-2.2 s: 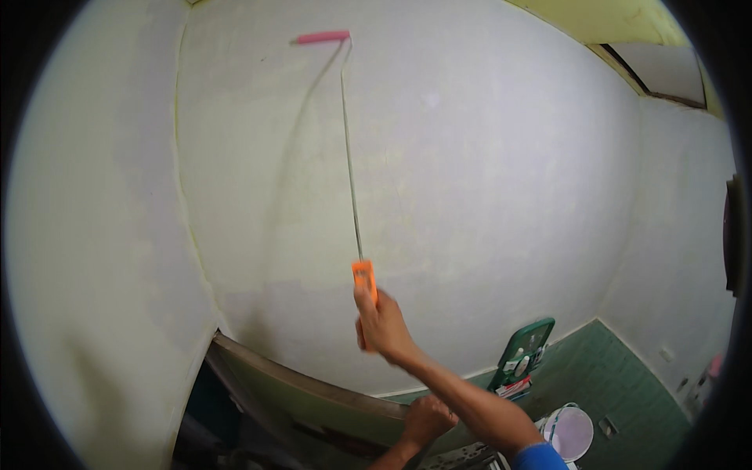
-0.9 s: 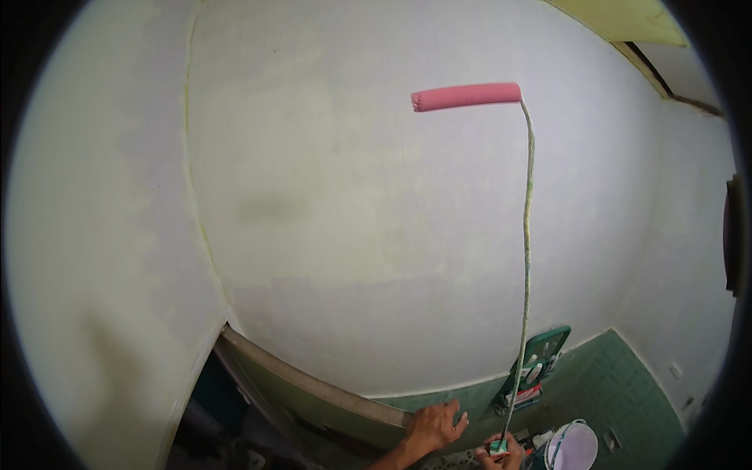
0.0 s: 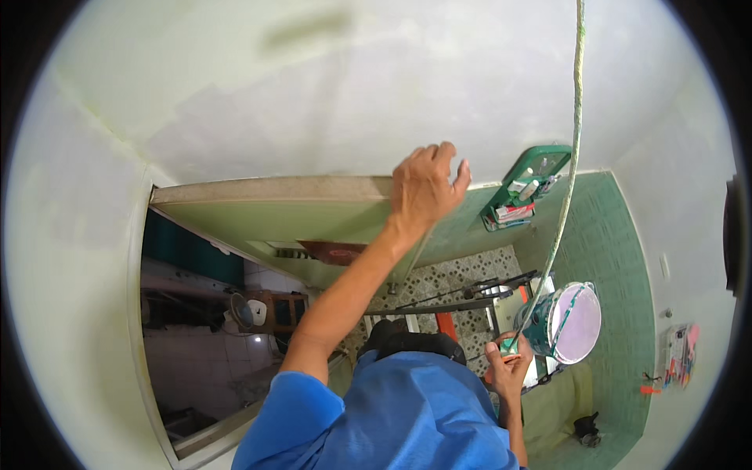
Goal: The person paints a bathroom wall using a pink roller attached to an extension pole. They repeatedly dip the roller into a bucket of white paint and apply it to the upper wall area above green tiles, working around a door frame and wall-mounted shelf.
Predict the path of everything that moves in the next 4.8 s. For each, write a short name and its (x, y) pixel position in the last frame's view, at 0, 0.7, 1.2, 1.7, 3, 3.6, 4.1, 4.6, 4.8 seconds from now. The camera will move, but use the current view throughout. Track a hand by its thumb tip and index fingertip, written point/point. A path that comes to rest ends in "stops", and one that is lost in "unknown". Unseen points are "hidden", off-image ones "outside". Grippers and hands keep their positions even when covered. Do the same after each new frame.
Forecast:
long-handled pink paint roller: (575, 159) (620, 186) (645, 282) (601, 406) (624, 371) (616, 415) (586, 439) (567, 428) (567, 428)
green door with red sign: (300, 233) (322, 206) (374, 231) stops
paint bucket: (564, 323) (564, 323) (564, 323) (564, 323) (568, 317) (564, 313) (558, 312) stops
left hand: (462, 170)/(449, 162) (422, 156)/(425, 147) (490, 267)/(489, 257) (490, 285)/(487, 280) (540, 301)/(539, 292) (531, 293)/(528, 288) (531, 283)/(529, 286) (529, 281)/(529, 293) (525, 280)/(524, 290)
right hand: (490, 343)/(498, 346) (549, 361)/(555, 360) (583, 438)/(592, 431) unknown

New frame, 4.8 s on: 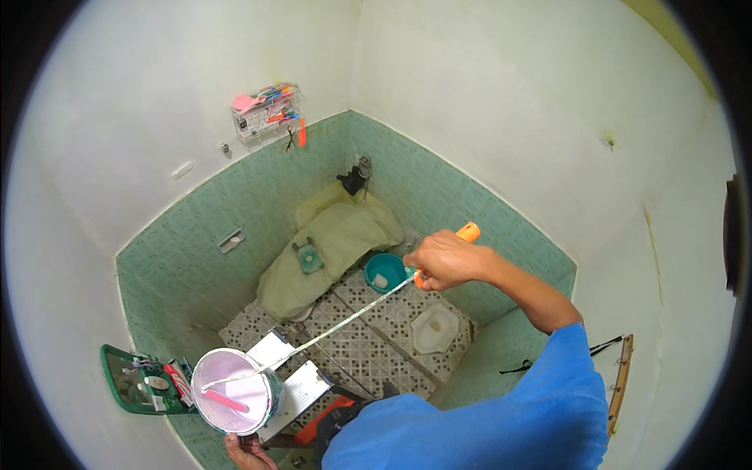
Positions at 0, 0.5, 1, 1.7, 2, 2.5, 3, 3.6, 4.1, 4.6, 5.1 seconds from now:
long-handled pink paint roller: (343, 322) (337, 327) (331, 334) (335, 330) (328, 335) (294, 334) (292, 359) (299, 313) (324, 345) (210, 350) hidden
left hand: (228, 433)/(237, 423) (230, 434)/(240, 425) (226, 429)/(231, 419) (230, 433)/(241, 421) (237, 449)/(255, 440) (266, 462)/(281, 457) (267, 452)/(281, 447) (263, 449)/(279, 446) (263, 452)/(280, 447) (310, 447)/(306, 447) outside
right hand: (429, 279)/(423, 269) (428, 280)/(424, 270) (434, 285)/(436, 275) (449, 291)/(454, 282) (449, 313)/(443, 310) (436, 335)/(428, 337) (430, 342)/(420, 346) (441, 318)/(446, 310) (443, 318)/(444, 310) (402, 376)/(397, 370) outside

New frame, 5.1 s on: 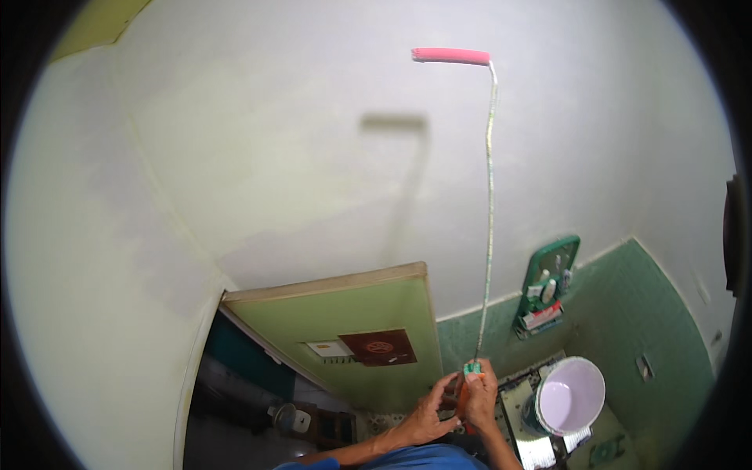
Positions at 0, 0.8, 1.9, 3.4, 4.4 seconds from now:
long-handled pink paint roller: (490, 211) (188, 216) (189, 218) (245, 308) (252, 321)
left hand: (460, 418)/(455, 374) (247, 317)/(243, 315) (227, 299)/(224, 301) (282, 383)/(279, 382) (287, 394)/(281, 392)
right hand: (467, 374)/(465, 369) (391, 389)/(394, 381) (450, 420)/(452, 420) (468, 424)/(468, 425) (470, 423)/(470, 423)

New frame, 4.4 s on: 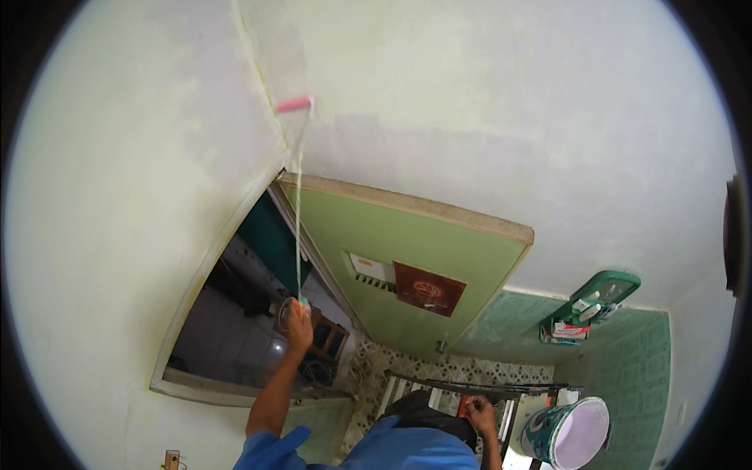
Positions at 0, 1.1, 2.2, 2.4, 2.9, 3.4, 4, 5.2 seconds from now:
long-handled pink paint roller: (298, 211) (233, 73) (287, 192) (315, 226) (329, 227) (333, 227) (323, 192) (272, 137)
left hand: (308, 307)/(302, 301) (240, 169)/(237, 173) (297, 297)/(290, 292) (315, 335)/(308, 333) (334, 338)/(328, 338) (342, 332)/(335, 331) (353, 298)/(352, 298) (281, 239)/(277, 235)

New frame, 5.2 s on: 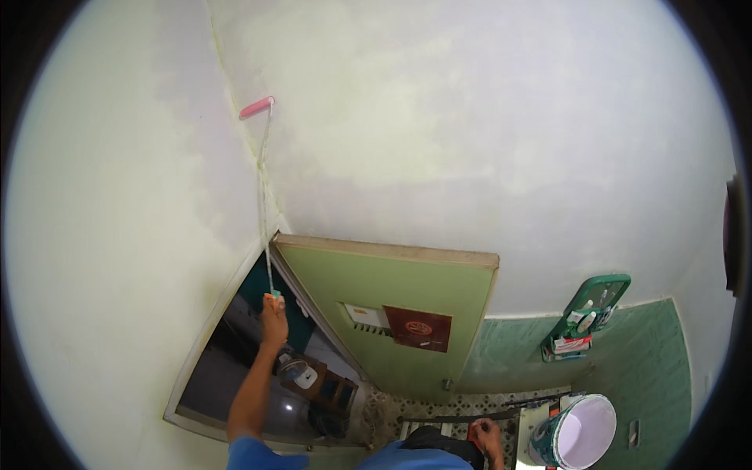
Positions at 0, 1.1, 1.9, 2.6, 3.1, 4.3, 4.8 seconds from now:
long-handled pink paint roller: (263, 206) (284, 255) (276, 233) (243, 177) (237, 147) (338, 273) (324, 254)
left hand: (278, 294)/(274, 291) (291, 347)/(285, 345) (285, 328)/(277, 323) (249, 273)/(245, 273) (247, 235)/(241, 233) (345, 376)/(338, 376) (333, 351)/(327, 351)
right hand: (476, 424)/(476, 425) (476, 429)/(477, 431) (475, 419)/(477, 418) (468, 410)/(471, 409) (459, 413)/(461, 413) (474, 431)/(475, 430) (471, 426)/(473, 425)

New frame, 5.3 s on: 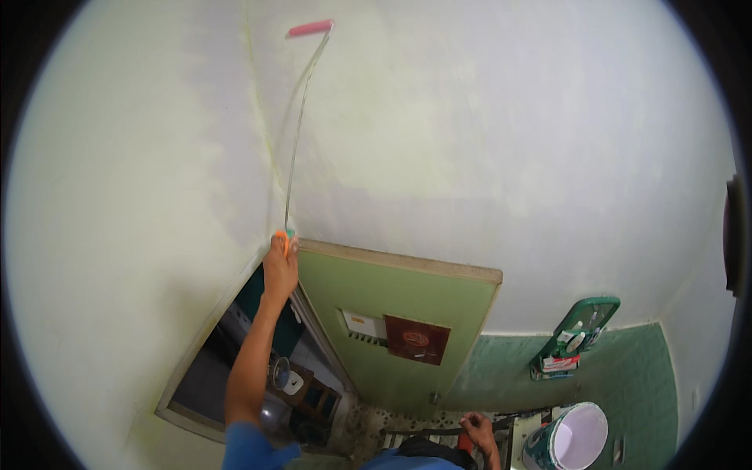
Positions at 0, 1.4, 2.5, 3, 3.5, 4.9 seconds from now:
long-handled pink paint roller: (296, 141) (685, 392) hidden hidden hidden outside
left hand: (295, 241)/(288, 239) (518, 450)/(532, 414) (529, 406)/(525, 412) (541, 408)/(529, 414) (541, 412)/(527, 416) (535, 411)/(525, 415)
right hand: (463, 421)/(465, 419) (557, 461)/(563, 454) unknown

